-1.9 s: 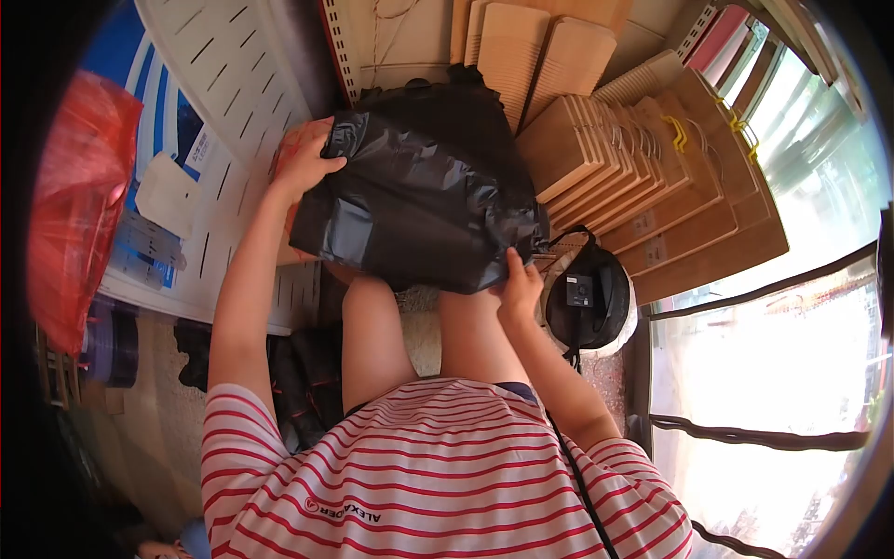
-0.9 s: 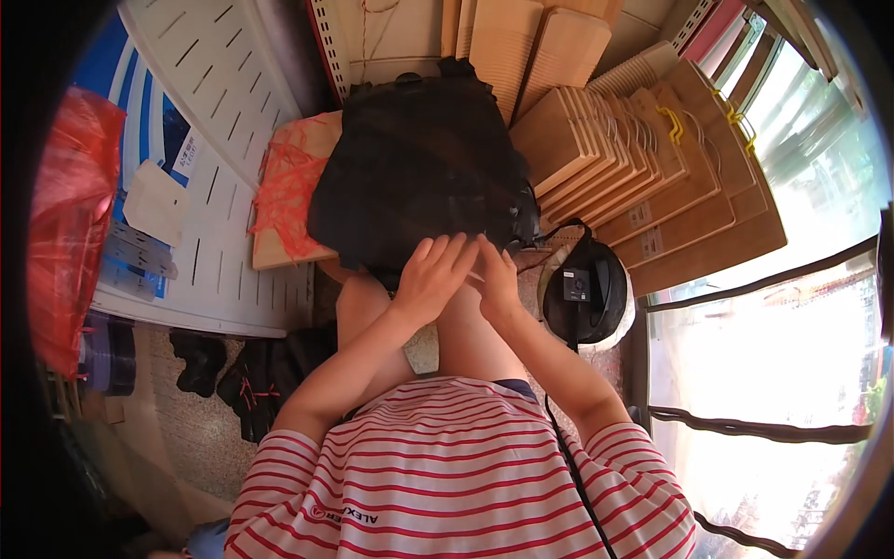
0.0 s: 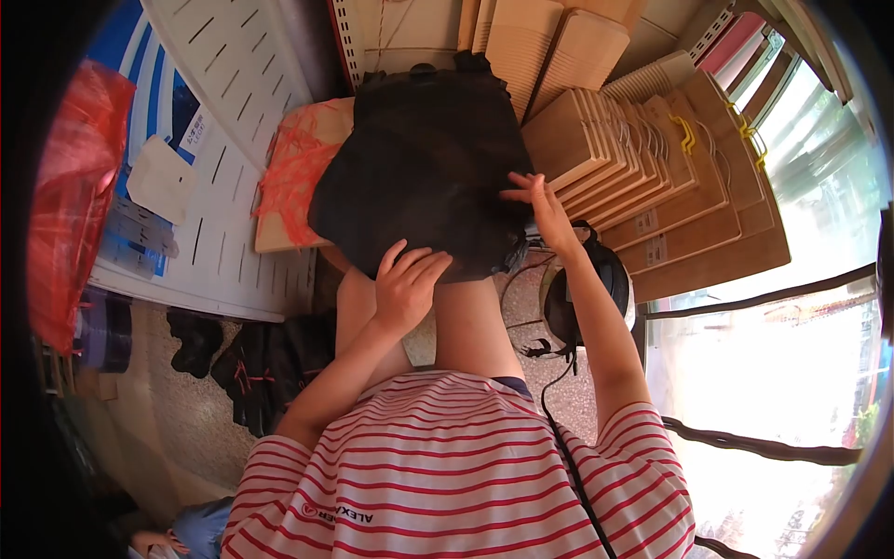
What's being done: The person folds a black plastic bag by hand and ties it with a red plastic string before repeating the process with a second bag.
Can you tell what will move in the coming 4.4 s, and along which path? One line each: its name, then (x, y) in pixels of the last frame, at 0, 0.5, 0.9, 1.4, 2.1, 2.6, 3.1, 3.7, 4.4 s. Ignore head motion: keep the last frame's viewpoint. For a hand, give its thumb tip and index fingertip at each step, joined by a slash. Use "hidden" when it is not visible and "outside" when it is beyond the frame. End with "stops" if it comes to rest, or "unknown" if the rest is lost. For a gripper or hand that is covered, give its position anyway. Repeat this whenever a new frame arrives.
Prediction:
black plastic bag: (419, 203) (418, 201) (418, 202) (418, 202) (421, 191) (458, 198) (451, 201) (450, 199) (442, 191)
left hand: (430, 271)/(445, 258) (430, 273)/(443, 260) (428, 275)/(444, 258) (428, 275)/(444, 260) (428, 256)/(440, 243) (444, 267)/(449, 253) (413, 225)/(410, 241) (419, 238)/(411, 233) (415, 228)/(410, 236)
right hand: (532, 179)/(508, 184) (533, 158)/(536, 157) (542, 191)/(542, 204) (543, 184)/(544, 189) (526, 162)/(534, 164) (570, 202)/(582, 203) (547, 158)/(552, 158) (520, 194)/(525, 179) (506, 164)/(522, 163)

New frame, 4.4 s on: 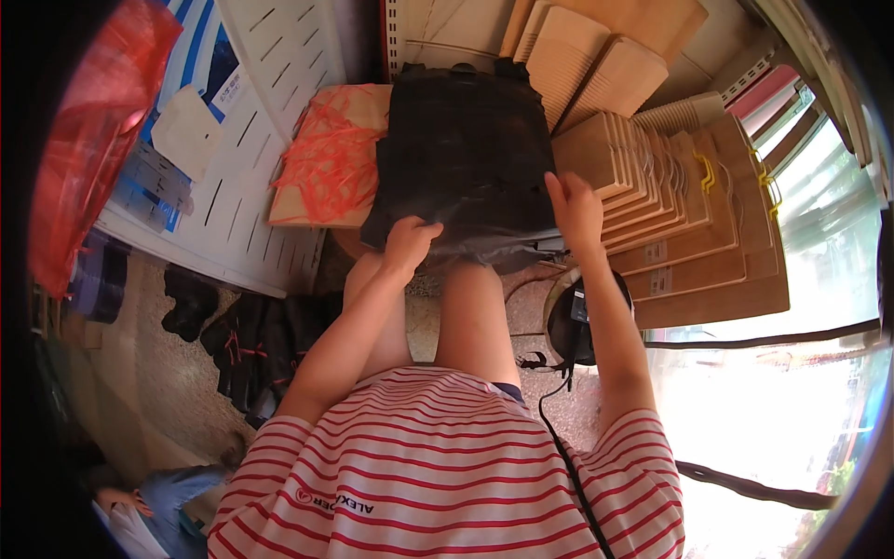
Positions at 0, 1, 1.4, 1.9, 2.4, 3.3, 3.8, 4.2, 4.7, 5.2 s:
black plastic bag: (472, 193) (467, 208) (462, 189) (446, 179) (460, 176) (489, 183) (483, 197) (482, 190) (466, 186) (462, 188)
left hand: (438, 225)/(432, 232) (414, 197)/(421, 199) (397, 201)/(399, 191) (397, 200)/(395, 188) (443, 202)/(434, 176) (464, 233)/(449, 235) (469, 251)/(454, 208) (466, 245)/(451, 227) (471, 242)/(456, 232) (484, 240)/(473, 231)
right hand: (541, 177)/(554, 178) (515, 237)/(510, 241) (521, 207)/(529, 210) (453, 138)/(478, 125) (502, 157)/(487, 151) (537, 208)/(554, 208) (499, 229)/(514, 206) (508, 210)/(517, 196) (473, 142)/(490, 125) (485, 143)/(482, 140)

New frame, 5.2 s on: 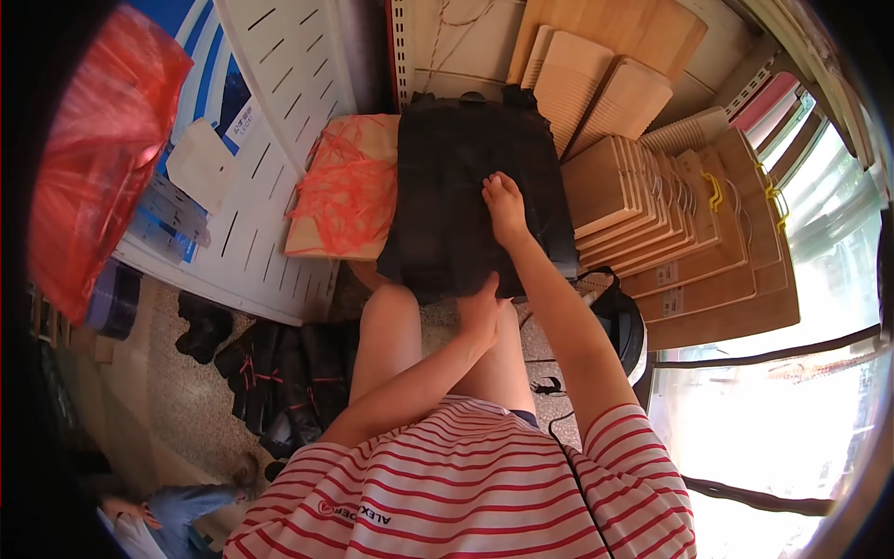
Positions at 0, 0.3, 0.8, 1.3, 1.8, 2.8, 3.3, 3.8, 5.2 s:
black plastic bag: (475, 221) (484, 220) (478, 224) (480, 223) (474, 228) (505, 230) (500, 233) (495, 241) (466, 312)
left hand: (498, 273)/(487, 263) (493, 282)/(477, 267) (486, 289)/(472, 269) (477, 284)/(468, 263) (480, 272)/(465, 250) (500, 265)/(514, 272) (507, 283)/(504, 280) (506, 294)/(507, 282) (456, 282)/(449, 266)
right hand: (496, 175)/(493, 171) (507, 177)/(511, 169) (470, 183)/(477, 176) (509, 189)/(503, 181) (502, 188)/(489, 189) (507, 215)/(499, 207) (504, 207)/(507, 200) (509, 212)/(511, 210) (487, 334)/(484, 294)

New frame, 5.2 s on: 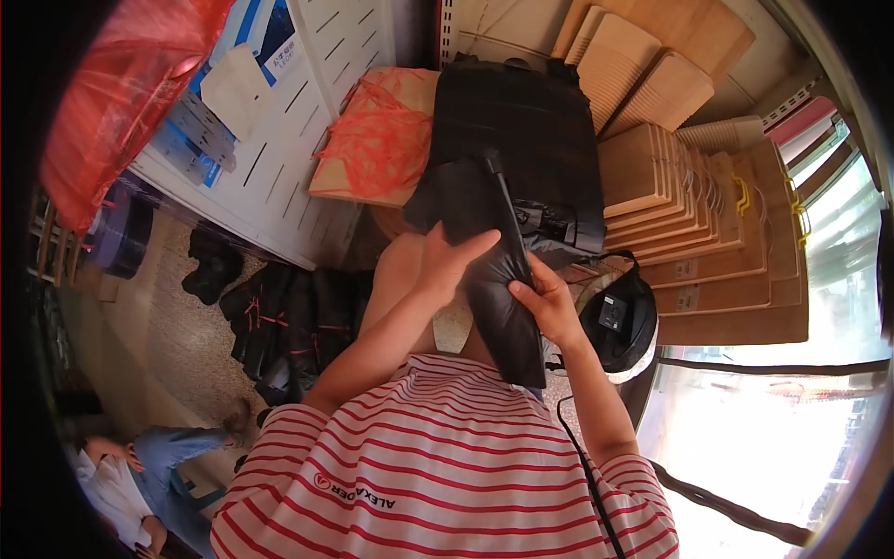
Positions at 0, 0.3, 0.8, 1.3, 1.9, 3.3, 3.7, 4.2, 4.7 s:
black plastic bag: (493, 266) (551, 267) (564, 266) (491, 287) (466, 323) (486, 344) (486, 349) (480, 338) (485, 339)
red plastic string: hidden hidden (446, 123) (461, 324) (496, 280) (468, 334) (474, 331) (484, 318) (497, 310)
left hand: (488, 232)/(482, 216) (403, 181)/(398, 176) (433, 143)/(434, 141) (445, 344)/(442, 341) (446, 361)/(444, 357) (482, 307)/(459, 319) (492, 306)/(473, 318) (468, 321)/(468, 308) (468, 297)/(468, 302)
right hand: (511, 290)/(512, 250) (563, 281)/(569, 249) (576, 276)/(573, 244) (506, 285)/(490, 260) (476, 316)/(465, 296) (476, 324)/(477, 303) (469, 342)/(463, 327) (485, 311)/(471, 278) (495, 313)/(471, 287)

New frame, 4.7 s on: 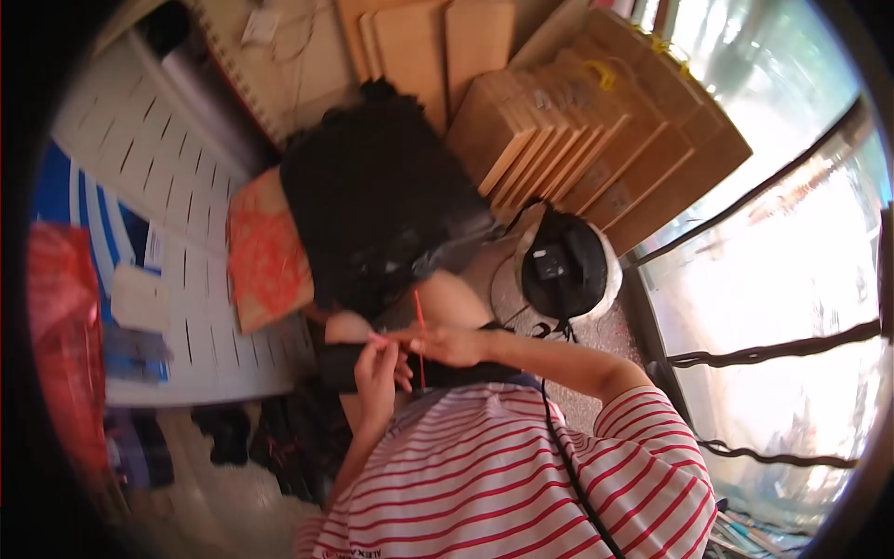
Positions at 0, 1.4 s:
red plastic string: (420, 340) (421, 361)
left hand: (391, 344)/(397, 347) (413, 345)/(417, 341)
right hand: (413, 346)/(385, 336) (427, 340)/(415, 337)

